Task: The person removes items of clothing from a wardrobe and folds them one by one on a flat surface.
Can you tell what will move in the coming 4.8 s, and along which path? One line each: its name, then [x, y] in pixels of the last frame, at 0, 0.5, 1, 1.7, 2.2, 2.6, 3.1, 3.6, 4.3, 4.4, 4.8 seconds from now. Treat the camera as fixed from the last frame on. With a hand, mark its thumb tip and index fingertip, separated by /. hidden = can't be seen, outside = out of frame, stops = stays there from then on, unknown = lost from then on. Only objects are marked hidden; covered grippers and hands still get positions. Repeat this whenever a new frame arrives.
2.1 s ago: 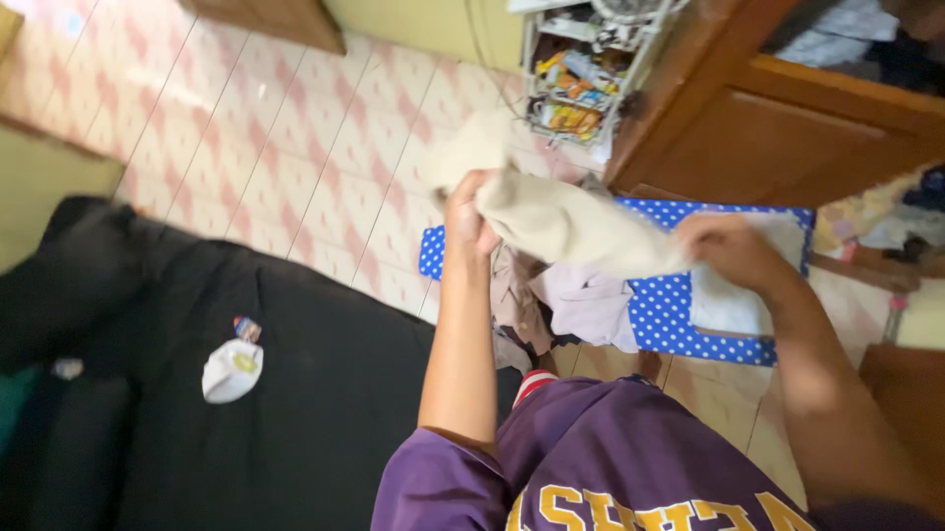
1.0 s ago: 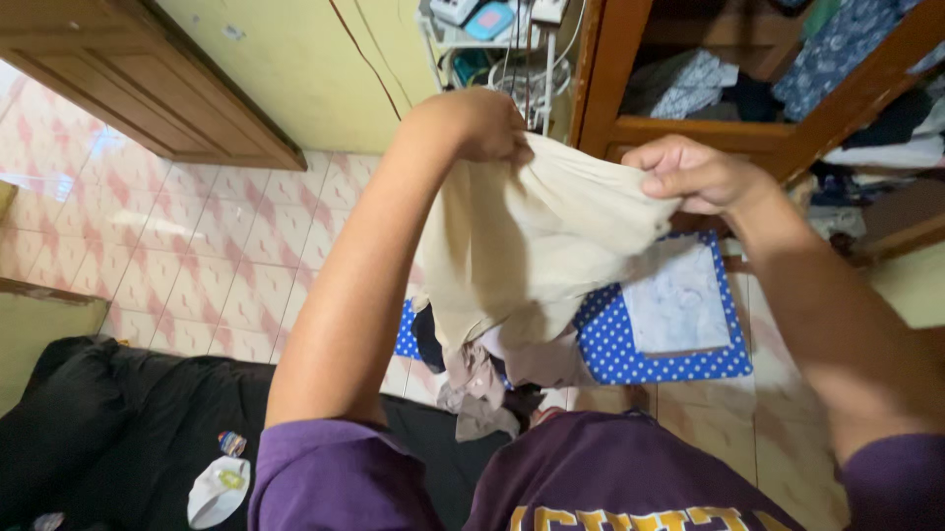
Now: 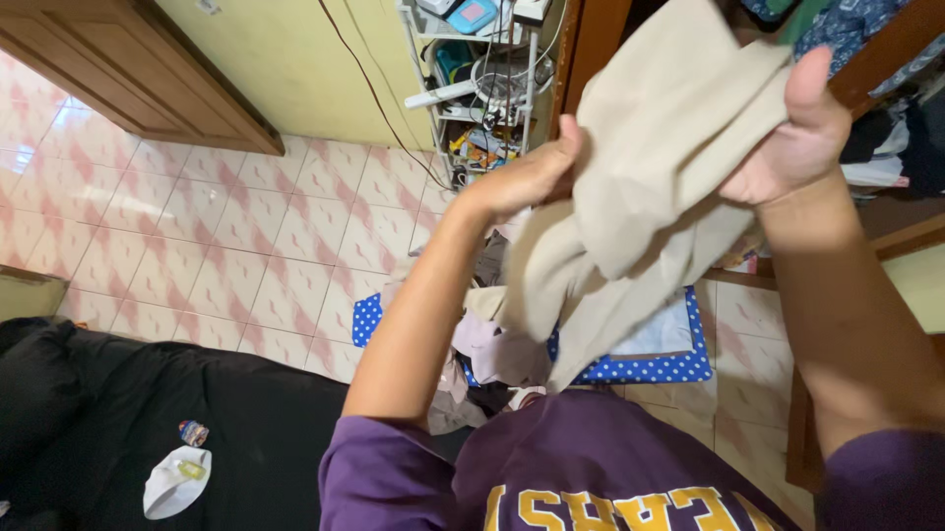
beige cloth: [657, 184] [677, 156] [734, 167] [603, 203] [595, 223] [624, 256] [574, 245] [540, 160] [528, 160] [546, 166] [538, 193]
left hand: [576, 125]/[626, 136] [514, 43]/[535, 24] [593, 250]/[615, 250] [551, 132]/[609, 129] [571, 200]/[576, 133] [504, 188]/[502, 165] [482, 179]/[490, 169] [369, 53]/[368, 39] [132, 50]/[134, 50] [116, 64]/[116, 52] [139, 121]/[138, 129]
right hand: [825, 61]/[686, 57] [834, 132]/[793, 69] [923, 34]/[875, 19] [650, 209]/[660, 210] [626, 175]/[621, 167] [707, 166]/[698, 136] [633, 191]/[628, 181] [727, 102]/[733, 102] [865, 109]/[870, 77] [884, 102]/[894, 67] unknown

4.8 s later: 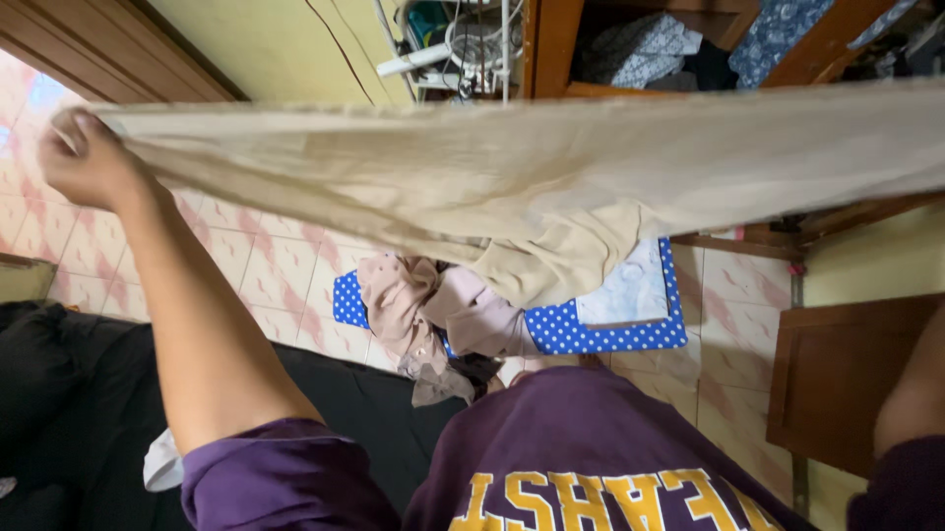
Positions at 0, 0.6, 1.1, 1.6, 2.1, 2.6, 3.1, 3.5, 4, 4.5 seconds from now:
beige cloth: [517, 177] [557, 227] [576, 249] [567, 250] [463, 230] [453, 227] [505, 207] [516, 248] [556, 251] [573, 247]
left hand: [85, 116]/[84, 125] [441, 110]/[439, 126] [581, 158]/[587, 147] [568, 174]/[570, 162] [277, 102]/[273, 94] [264, 143]/[265, 138] [273, 136]/[278, 129] [435, 171]/[436, 150] [559, 200]/[546, 185] [566, 216]/[553, 204]

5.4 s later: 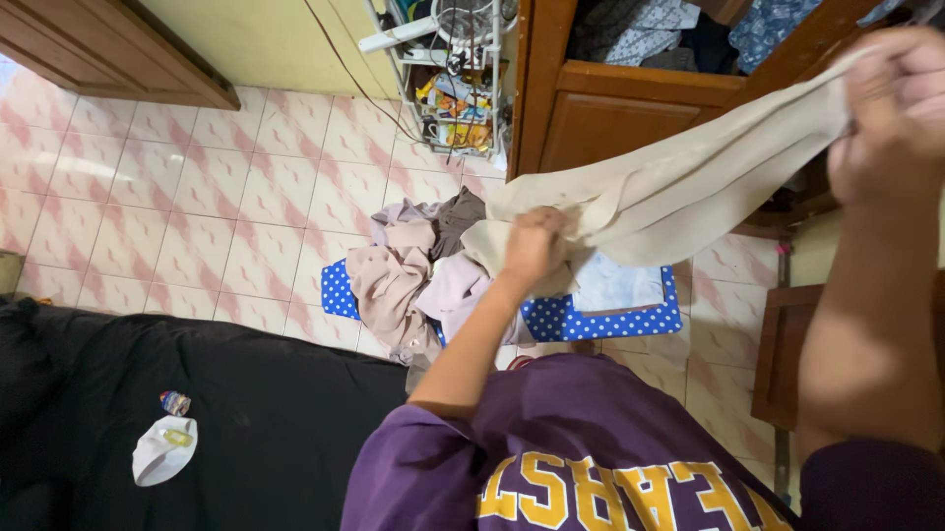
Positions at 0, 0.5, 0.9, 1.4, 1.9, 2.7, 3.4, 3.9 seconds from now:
beige cloth: [650, 199] [631, 238] [638, 242] [637, 235] [640, 220] [701, 209] [700, 195] [714, 195]
left hand: [558, 235]/[569, 214] [647, 221]/[645, 209] [632, 221]/[621, 202] [633, 223]/[623, 211] [620, 248]/[618, 239] [577, 232]/[533, 200] [631, 256]/[582, 218] [477, 185]/[472, 169]
right hand: [864, 73]/[852, 80] [714, 144]/[710, 144] [736, 129]/[735, 135] [728, 130]/[726, 137] [779, 111]/[776, 117] outside/[930, 67] outside/[936, 26] outside

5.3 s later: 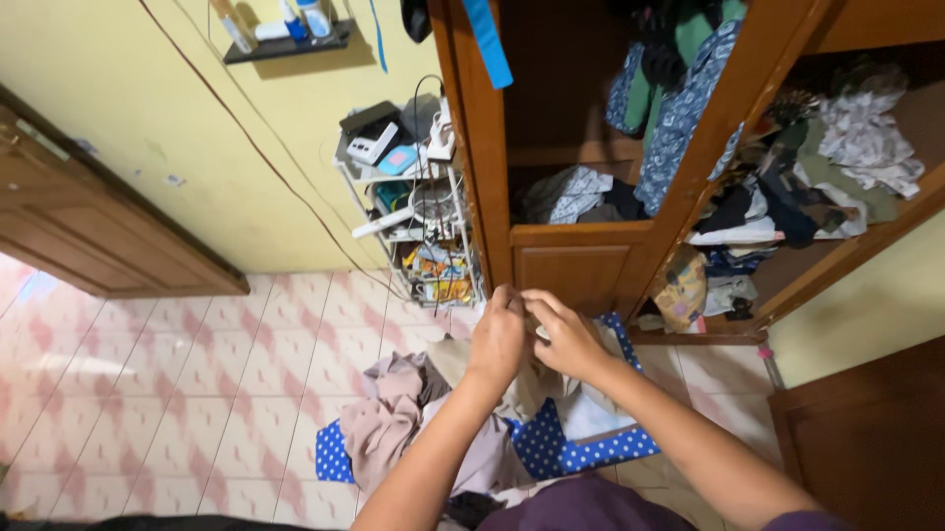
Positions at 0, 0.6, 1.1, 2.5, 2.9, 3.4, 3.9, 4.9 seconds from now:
beige cloth: [529, 376] [534, 369] [556, 335] [586, 328] [582, 327] [583, 327] [580, 332] [587, 318]
left hand: [520, 321]/[519, 300] [509, 311]/[510, 293] [530, 312]/[505, 265] [559, 341]/[562, 317] [573, 343]/[573, 323] [581, 366]/[583, 338] [558, 355]/[534, 345] [415, 324]/[413, 318]
right hand: [535, 335]/[524, 305] [539, 300]/[531, 291] [568, 288]/[559, 275] [620, 264]/[609, 253] [622, 266]/[612, 256] [623, 267]/[613, 259] [614, 276]/[604, 265] [750, 248]/[740, 237]

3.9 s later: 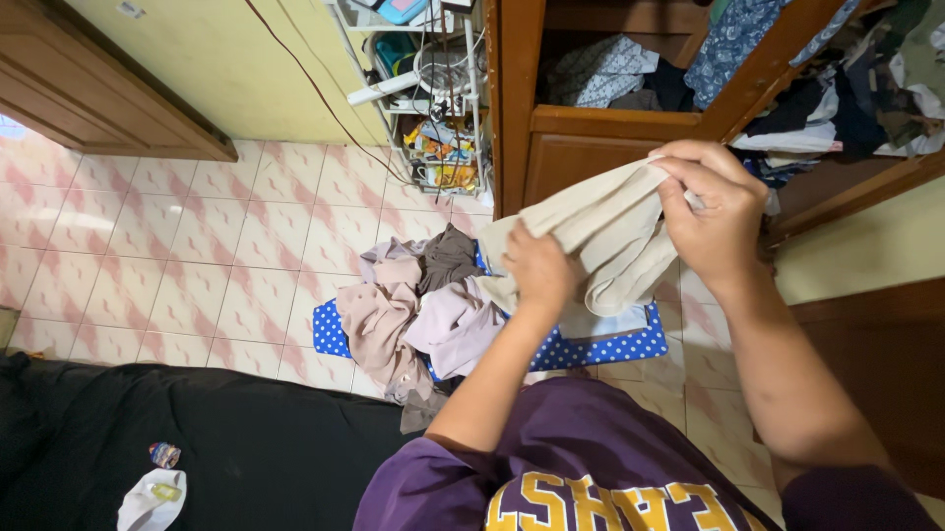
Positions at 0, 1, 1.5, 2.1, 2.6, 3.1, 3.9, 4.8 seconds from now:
beige cloth: [605, 236] [614, 221] [629, 220] [611, 226] [599, 260] [591, 271] [585, 262] [453, 217]
left hand: [571, 258]/[547, 246] [422, 211]/[421, 205] [421, 209]/[419, 197] [393, 204]/[392, 203] [563, 216]/[548, 220] [587, 225]/[575, 224] [570, 192]/[568, 180] [232, 4]/outside
right hand: [666, 174]/[658, 158] [821, 157]/[813, 143] [867, 154]/[859, 140] [797, 159]/[795, 151] [637, 188]/[639, 149] [598, 212]/[605, 206] [604, 212]/[600, 176] [616, 251]/[631, 243]

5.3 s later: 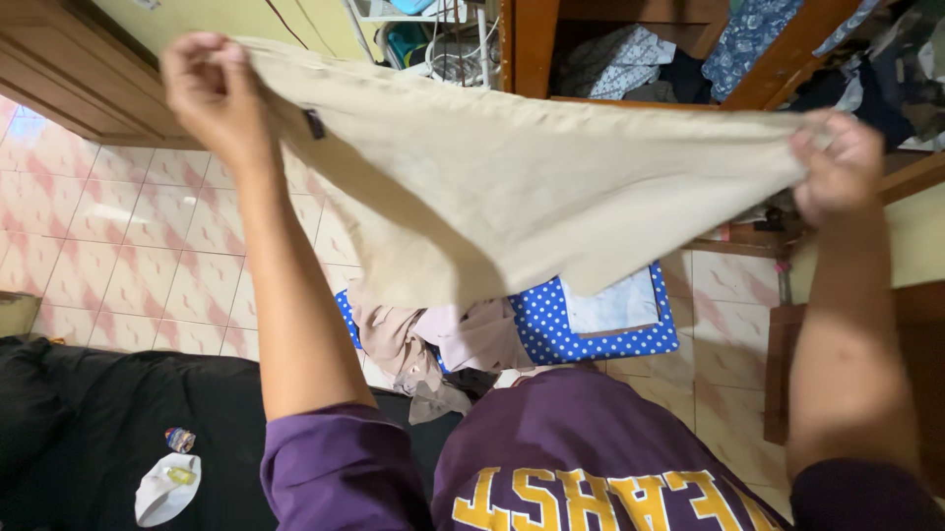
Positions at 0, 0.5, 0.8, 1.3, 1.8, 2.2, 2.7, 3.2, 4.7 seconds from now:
beige cloth: [495, 184] [570, 229] [577, 265] [585, 222] [601, 180] [630, 144] [633, 252] [615, 270] [594, 237]
left hand: [235, 49]/[220, 48] [538, 132]/[542, 128] [608, 174]/[595, 155] [604, 124]/[598, 101] [535, 120]/[521, 74] [528, 77]/[526, 55] [566, 308]/[570, 296] [552, 258]/[552, 244] [529, 267]/[526, 275]
right hand: [780, 135]/[779, 128] [625, 156]/[630, 133] [620, 159]/[620, 139] [627, 206]/[640, 157] [791, 98]/[776, 81] [833, 45]/[833, 45] [786, 282]/[780, 276] [690, 253]/[689, 250] [662, 246]/[675, 225]

